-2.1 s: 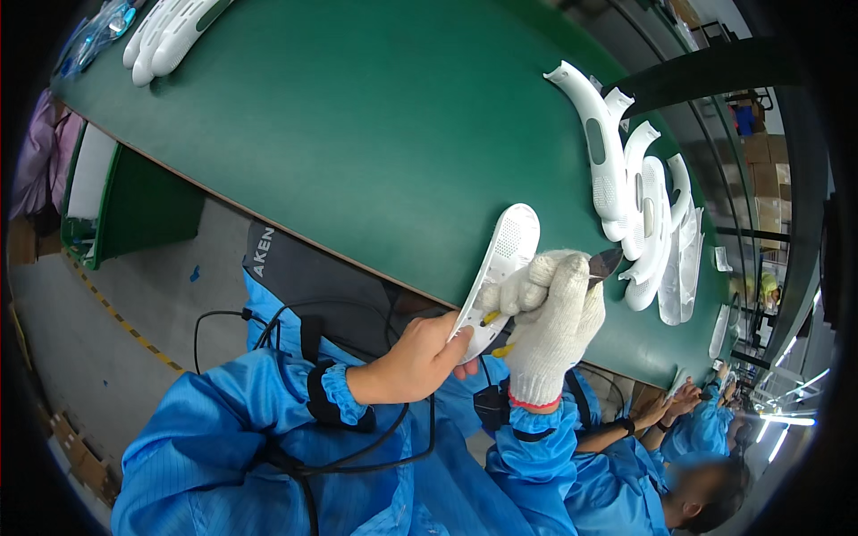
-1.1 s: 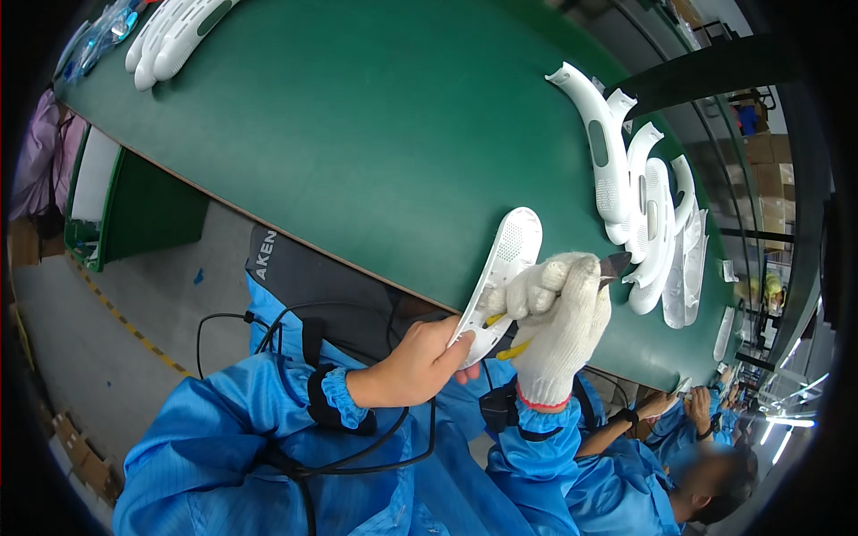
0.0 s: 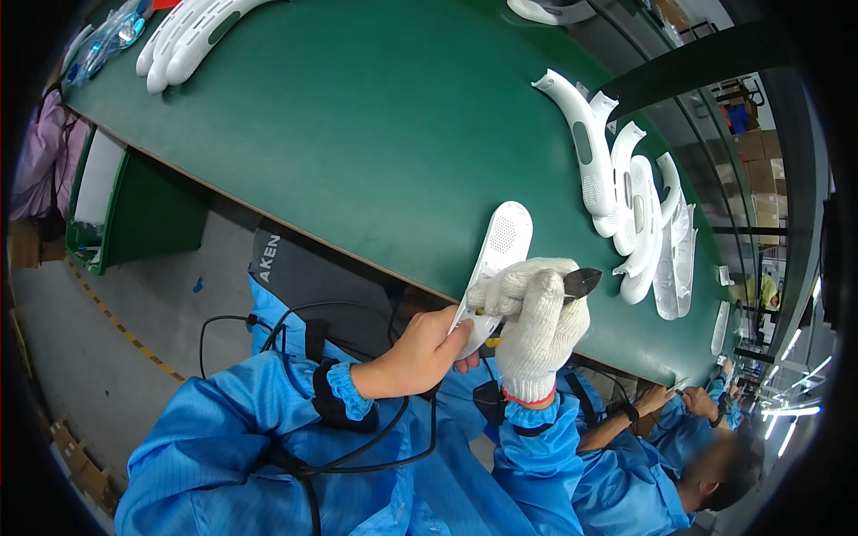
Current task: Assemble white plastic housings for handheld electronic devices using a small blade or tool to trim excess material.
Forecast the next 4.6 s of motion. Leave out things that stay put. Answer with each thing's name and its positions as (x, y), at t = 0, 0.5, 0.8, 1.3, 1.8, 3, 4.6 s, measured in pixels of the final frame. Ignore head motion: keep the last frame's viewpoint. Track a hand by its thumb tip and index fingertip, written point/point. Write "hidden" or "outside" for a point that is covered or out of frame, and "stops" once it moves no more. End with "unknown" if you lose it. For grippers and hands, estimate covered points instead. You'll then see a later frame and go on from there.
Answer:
yellow-handled cutters: (550, 295) (576, 298) (574, 191) (549, 173) (544, 172) (545, 167) (551, 166)
curved white plastic housing: (489, 277) (492, 279) (445, 259) (342, 83) outside (622, 112) (622, 112)
curved white plastic housing: hidden hidden outside outside outside outside (364, 145)
left hand: (468, 323)/(482, 331) (468, 325)/(481, 329) (409, 307)/(413, 293) (291, 128)/(299, 104) outside outside (351, 190)/(359, 153)
right hand: (547, 274)/(521, 268) (589, 271)/(547, 280) (582, 153)/(550, 172) (554, 134)/(531, 149) (545, 136)/(521, 148) (543, 138)/(515, 153) (556, 131)/(529, 140)

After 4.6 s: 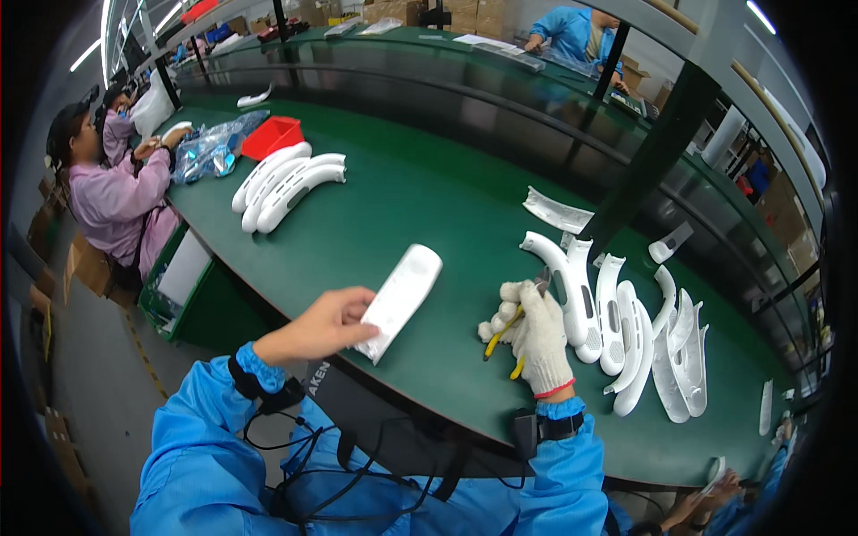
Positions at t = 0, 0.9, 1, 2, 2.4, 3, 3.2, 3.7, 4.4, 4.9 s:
yellow-handled cutters: (528, 311) (522, 373) (520, 375) (510, 360) (507, 359) (502, 359) (506, 357) (528, 373) (521, 370) (522, 366)
curved white plastic housing: (398, 303) (462, 420) (461, 420) (456, 424) (450, 422) (450, 419) (451, 421) (457, 419) stops
left hand: (378, 333)/(387, 308) (457, 444)/(470, 444) (457, 443)/(471, 444) (453, 410)/(488, 449) (452, 411)/(487, 451) (449, 414)/(481, 455) stops
right hand: (529, 282)/(510, 294) (526, 350)/(504, 356) (523, 352)/(501, 357) (513, 336)/(492, 350) (513, 333)/(490, 351) (504, 332)/(484, 356) (515, 331)/(491, 350) (537, 344)/(512, 361) (531, 338)/(511, 358) (528, 338)/(508, 358)

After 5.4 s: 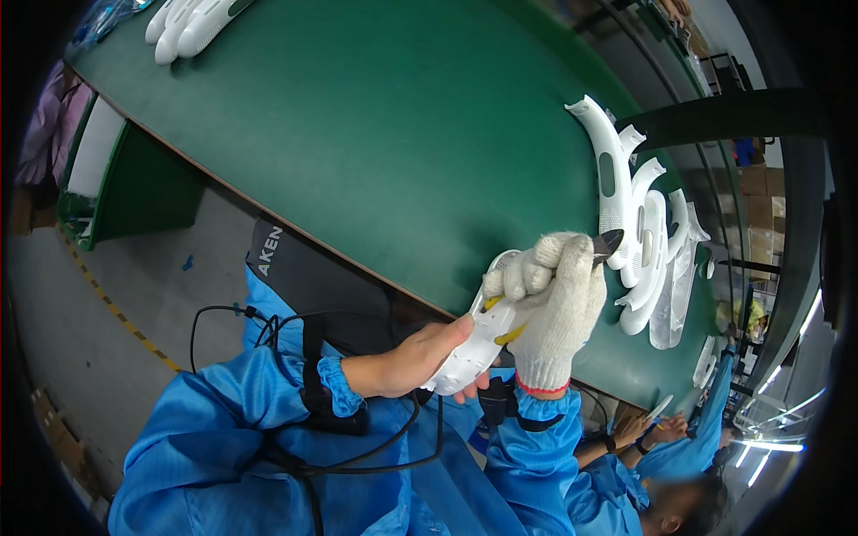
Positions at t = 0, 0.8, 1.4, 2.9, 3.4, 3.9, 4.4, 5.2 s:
yellow-handled cutters: (571, 271) (577, 279) (584, 301) (565, 301) (566, 307) (565, 308) (571, 305) (573, 299)
curved white plastic housing: (480, 331) (481, 337) (480, 333) (495, 289) (496, 291) stops
left hand: (463, 313)/(492, 359) (463, 319)/(490, 366) (461, 311)/(488, 363) (468, 335)/(478, 343) (469, 339)/(477, 345) (469, 335)/(475, 348) (470, 337)/(476, 351) (465, 335)/(474, 343)
right hand: (583, 239)/(547, 248) (585, 254)/(546, 260) (560, 264)/(528, 265) (581, 270)/(544, 282) (576, 276)/(544, 281) (585, 274)/(546, 286) (587, 273)/(554, 281) (587, 266)/(553, 280)

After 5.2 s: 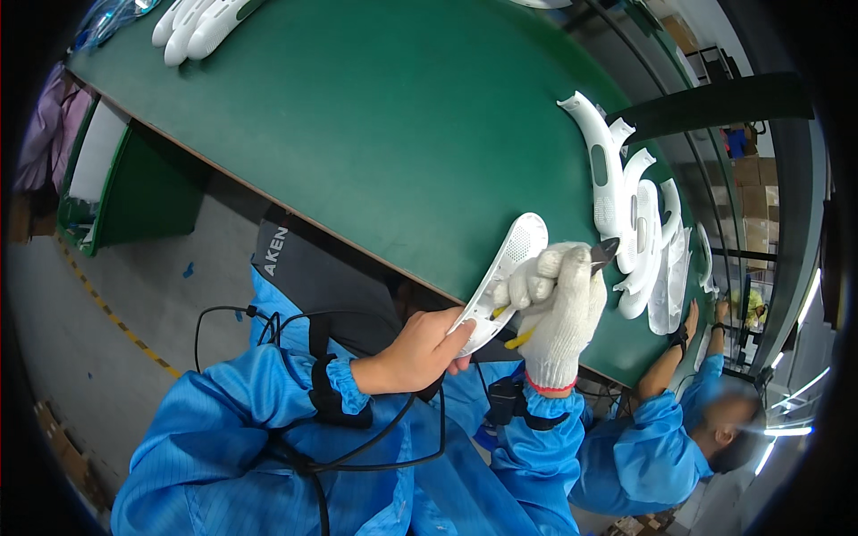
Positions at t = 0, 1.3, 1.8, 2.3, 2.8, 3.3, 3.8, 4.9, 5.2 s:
yellow-handled cutters: (572, 279) (567, 284) (568, 284) (578, 281) (545, 166) (540, 169) (541, 169) (521, 170) (523, 166)
curved white plastic housing: (499, 284) (496, 282) (498, 283) (496, 282) (371, 132) (546, 18) (537, 9) hidden hidden
curved white plastic housing: hidden (596, 69) (596, 69) (596, 69) (596, 69) (596, 69) (596, 69) (596, 69) (650, 139)
left hand: (470, 322)/(478, 332) (466, 327)/(470, 337) (465, 325)/(472, 335) (460, 318)/(465, 331) (336, 191)/(349, 185) outside outside (602, 113)/(635, 101) (616, 124)/(648, 132)
right hand: (584, 246)/(552, 262) (583, 254)/(545, 269) (577, 251)/(544, 271) (598, 246)/(566, 259) (546, 132)/(525, 145) (542, 137)/(516, 151) (545, 136)/(515, 153) (533, 132)/(508, 147) (530, 135)/(513, 149)

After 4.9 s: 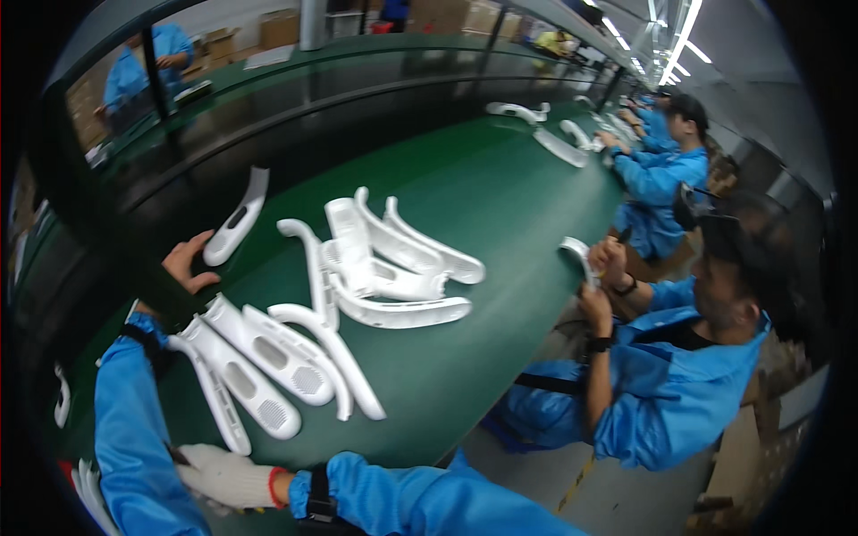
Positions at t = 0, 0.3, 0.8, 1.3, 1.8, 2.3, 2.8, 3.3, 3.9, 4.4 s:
yellow-handled cutters: (208, 476) (207, 469) (211, 470) (203, 466) (208, 473) (209, 464) (212, 457) (245, 464) (239, 519) (251, 526)
curved white plastic housing: (239, 224) (255, 214) (257, 217) (271, 216) (168, 207) (67, 328) (267, 474) (342, 451) (358, 455) (345, 463)
left hand: (209, 287)/(205, 234) (219, 277)/(232, 235) (218, 271)/(224, 242) (230, 264)/(245, 246) (121, 233)/(123, 226) unknown
right hand: (177, 468)/(190, 480) (182, 464)/(193, 475) (176, 466)/(191, 478) (175, 471)/(197, 492) (180, 466)/(194, 478) (176, 461)/(192, 474) (188, 450)/(197, 462) (222, 440)/(221, 457) (214, 508)/(221, 512) (226, 515)/(228, 512)

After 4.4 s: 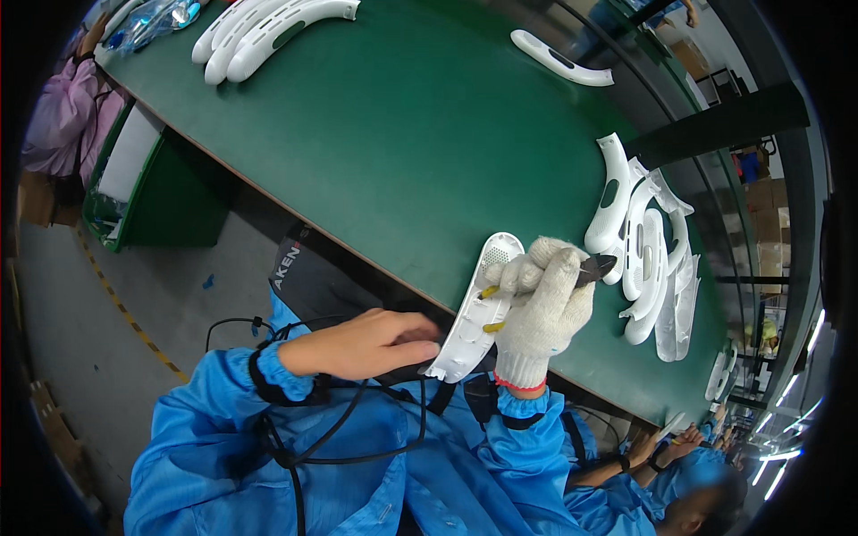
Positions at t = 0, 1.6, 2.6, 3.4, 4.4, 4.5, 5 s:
yellow-handled cutters: (562, 283) (557, 277) (548, 269) (566, 284) (567, 295) (565, 292) (580, 279)
curved white plastic housing: (480, 308) (477, 338) (471, 346) (482, 333) (481, 336) (480, 334) (488, 307)
left hand: (433, 349)/(438, 342) (458, 309)/(496, 350) (462, 311)/(491, 364) (465, 316)/(498, 359) (467, 319)/(495, 366) (467, 317)/(495, 363) (462, 353)/(476, 348)
right hand: (567, 253)/(542, 246) (560, 246)/(529, 249) (548, 240)/(520, 248) (576, 255)/(543, 260) (572, 263)/(547, 262) (571, 261)/(547, 261) (592, 245)/(559, 248)

